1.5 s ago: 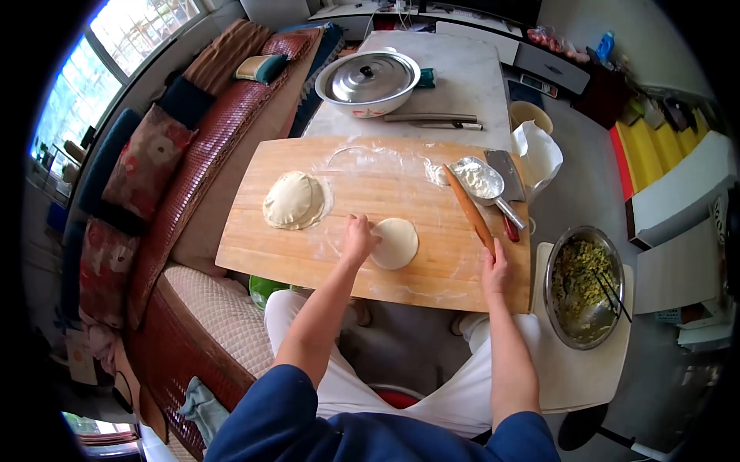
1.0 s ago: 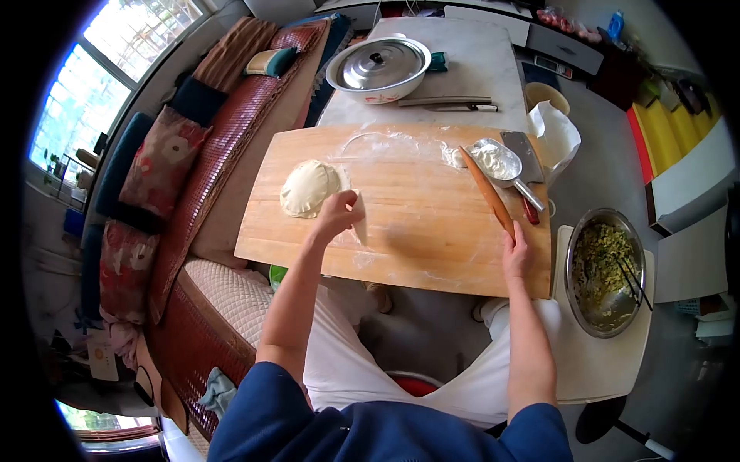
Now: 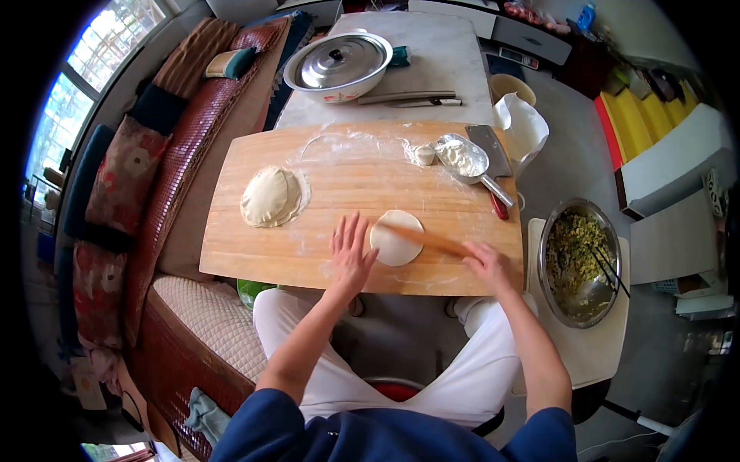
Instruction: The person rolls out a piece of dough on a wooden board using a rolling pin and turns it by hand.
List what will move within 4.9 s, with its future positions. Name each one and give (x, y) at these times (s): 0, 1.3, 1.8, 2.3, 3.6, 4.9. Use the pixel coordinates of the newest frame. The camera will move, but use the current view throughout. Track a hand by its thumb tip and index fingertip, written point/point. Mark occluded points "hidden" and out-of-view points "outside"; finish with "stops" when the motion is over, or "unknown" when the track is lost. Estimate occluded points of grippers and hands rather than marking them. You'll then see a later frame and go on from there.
tapered wooden rolling pin: (425, 239) (397, 208) (392, 209) (392, 211) (387, 236) (412, 255)
left hand: (382, 254)/(368, 221) (370, 213)/(352, 185) (363, 208)/(341, 182) (359, 201)/(338, 177) (363, 249)/(343, 218) (390, 292)/(377, 253)
right hand: (464, 259)/(465, 241) (430, 214)/(425, 201) (428, 211)/(422, 197) (426, 213)/(424, 199) (421, 235)/(416, 221) (444, 244)/(440, 229)

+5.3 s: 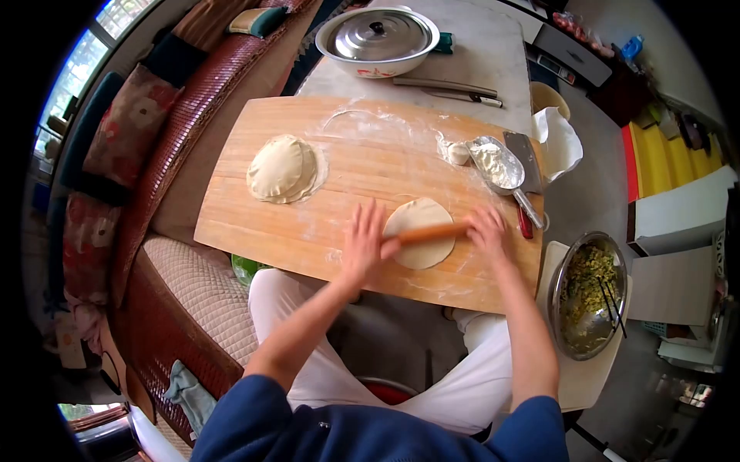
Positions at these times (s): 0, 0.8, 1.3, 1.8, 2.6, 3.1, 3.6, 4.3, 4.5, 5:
tapered wooden rolling pin: (427, 233) (416, 216) (412, 213) (415, 213) (431, 267) (429, 268) (423, 266) (461, 197) (479, 186) (448, 220)
round flat dough wrapper: (419, 233) (419, 233) (419, 233) (419, 233) (419, 233) (419, 233) (419, 233) (403, 231) (396, 180) (419, 253)
left hand: (393, 245)/(380, 208) (380, 215)/(360, 184) (376, 212)/(356, 182) (385, 220)/(364, 187) (403, 299)/(394, 256) (401, 296)/(393, 252) (391, 284)/(381, 246) (425, 243)/(418, 213) (418, 187)/(403, 160) (419, 270)/(423, 232)
right hand: (465, 237)/(465, 220) (452, 220)/(451, 205) (453, 217)/(451, 201) (450, 219)/(447, 202) (466, 263)/(463, 246) (465, 260)/(465, 244) (457, 262)/(456, 245) (487, 233)/(495, 224) (498, 232)/(505, 225) (483, 251)/(491, 240)

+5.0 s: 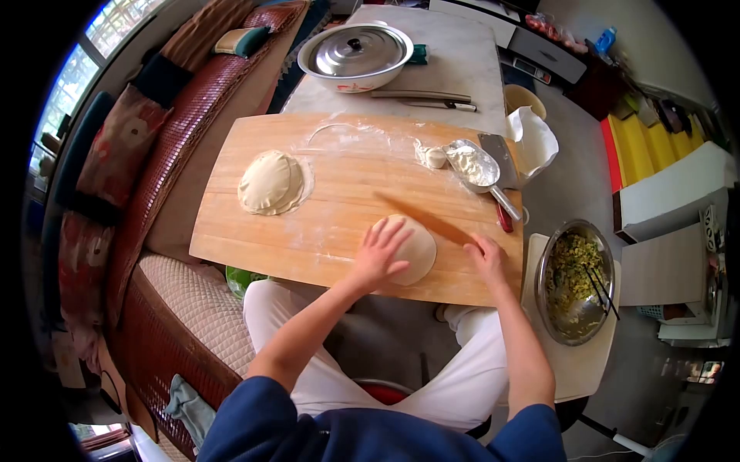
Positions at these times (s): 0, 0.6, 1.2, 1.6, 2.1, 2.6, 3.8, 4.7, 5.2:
tapered wooden rolling pin: (429, 219) (401, 230) (413, 196) (422, 246) (400, 218) (400, 190) (398, 244) (404, 221) (406, 257)
round flat dough wrapper: (401, 249) (399, 246) (394, 244) (387, 246) (373, 230) stops
left hand: (404, 268)/(405, 232) (374, 244)/(360, 212) (412, 242)/(394, 211) (388, 297)/(394, 260) (374, 221)/(358, 189) (382, 195)/(362, 167) (371, 272)/(361, 237) (377, 250)/(365, 211) (379, 288)/(375, 260)
right hand: (464, 246)/(472, 235) (437, 232)/(438, 217) (445, 225)/(451, 210) (462, 269)/(465, 254) (437, 224)/(436, 210) (431, 209)/(435, 191) (438, 247)/(433, 227) (440, 224)/(438, 210) (451, 270)/(451, 253)

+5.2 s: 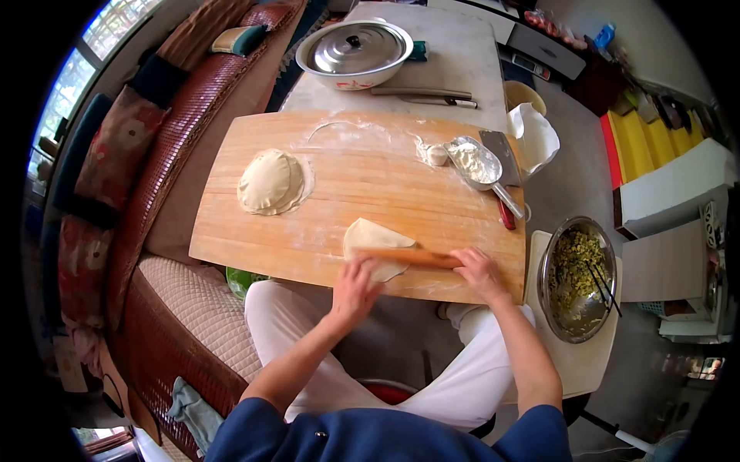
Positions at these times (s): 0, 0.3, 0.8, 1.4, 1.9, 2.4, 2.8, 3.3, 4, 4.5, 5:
tapered wooden rolling pin: (409, 256) (458, 199) (449, 201) (448, 199) (450, 201) (472, 191) (469, 192) (463, 194) (457, 199) stops
round flat dough wrapper: (379, 248) (383, 253) (383, 246) (386, 247) (295, 178) (271, 181) stops
small piece of dough: (436, 155) (436, 155) (436, 155) (436, 155) (436, 155) (436, 155) (434, 154) (370, 236) (374, 240) (394, 203) (408, 148)
left hand: (382, 287)/(378, 260) (370, 233)/(364, 218) (365, 188)/(361, 183) (378, 232)/(372, 218) (290, 156)/(284, 148) (365, 160)/(360, 143) (442, 162)/(439, 142) (388, 243)/(390, 223) (380, 218)/(373, 198) (390, 200)/(389, 192) (425, 159)/(418, 136)
right hand: (455, 269)/(454, 252) (477, 238)/(482, 231) (474, 241)/(481, 233) (474, 240)/(481, 232) (475, 241)/(482, 233) (487, 240)/(492, 235) (487, 238)/(491, 232) (483, 237)/(488, 231) stops

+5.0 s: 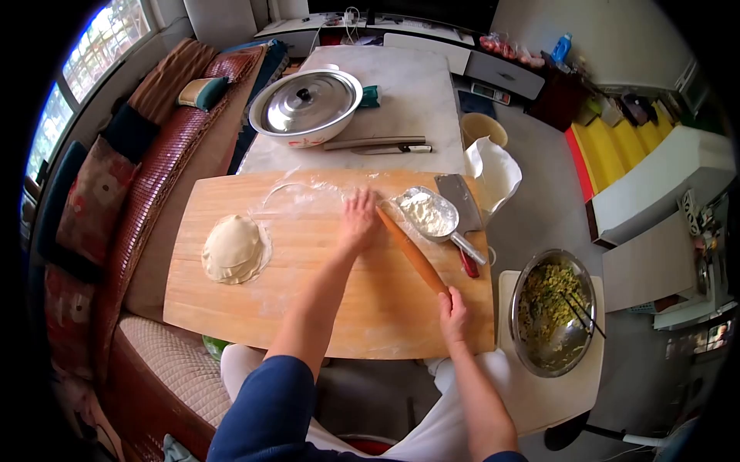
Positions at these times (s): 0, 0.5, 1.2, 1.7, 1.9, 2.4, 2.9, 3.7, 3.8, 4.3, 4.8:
tapered wooden rolling pin: (412, 252) (413, 254) (399, 269) (354, 281) (358, 313) (350, 302) (346, 298) (360, 324) (355, 313) (391, 262) (407, 248)
small piece of dough: (362, 206) (356, 294) (346, 303) (346, 303) (346, 303) (346, 303) (346, 303) (346, 303) (346, 303) (351, 306) (359, 237)
left hand: (380, 215)/(371, 191) (368, 307)/(372, 281) (344, 275)/(334, 250) (327, 286)/(313, 254) (332, 338)/(322, 303) (325, 316)/(312, 282) (322, 309)/(305, 276) (334, 352)/(323, 313) (325, 324)/(311, 290) (343, 308)/(335, 295) (359, 230)/(349, 213)
right hand: (440, 293)/(448, 286) (440, 292)/(447, 285) (428, 301)/(437, 290) (388, 282)/(386, 269) (392, 313)/(390, 299) (384, 304)/(381, 290) (384, 296)/(378, 284) (399, 320)/(395, 305) (392, 319)/(391, 304) (423, 297)/(432, 285) (433, 293)/(439, 285)

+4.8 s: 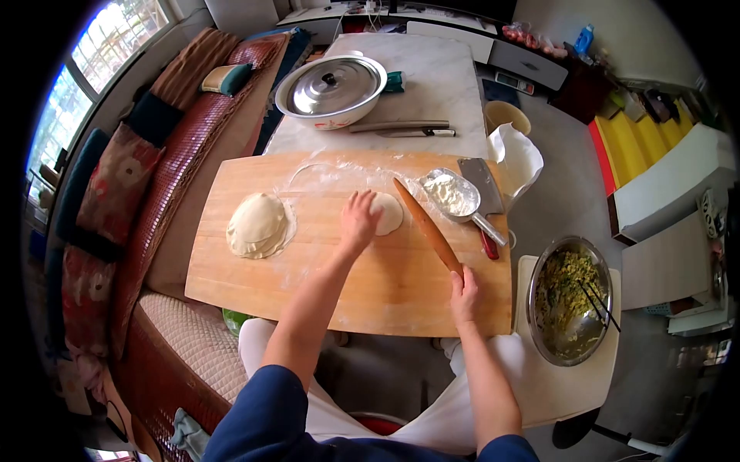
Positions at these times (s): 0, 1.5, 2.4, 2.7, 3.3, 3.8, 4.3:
tapered wooden rolling pin: (429, 226) (434, 226) (435, 227) (435, 229) (392, 296) (412, 239) (392, 285)
small piece of dough: (383, 214) (401, 264) (297, 173) (364, 179) (389, 276) stops
left hand: (382, 208)/(374, 192) (391, 239)/(389, 230) (309, 168)/(292, 159) (381, 188)/(375, 168) (357, 310)/(351, 281) (363, 267)/(352, 261) (346, 285)/(335, 266)
right hand: (453, 271)/(459, 264) (455, 270)/(462, 263) (457, 274)/(462, 267) (456, 273)/(462, 266) (429, 302)/(431, 291) (448, 271)/(451, 266) (436, 296)/(436, 282)

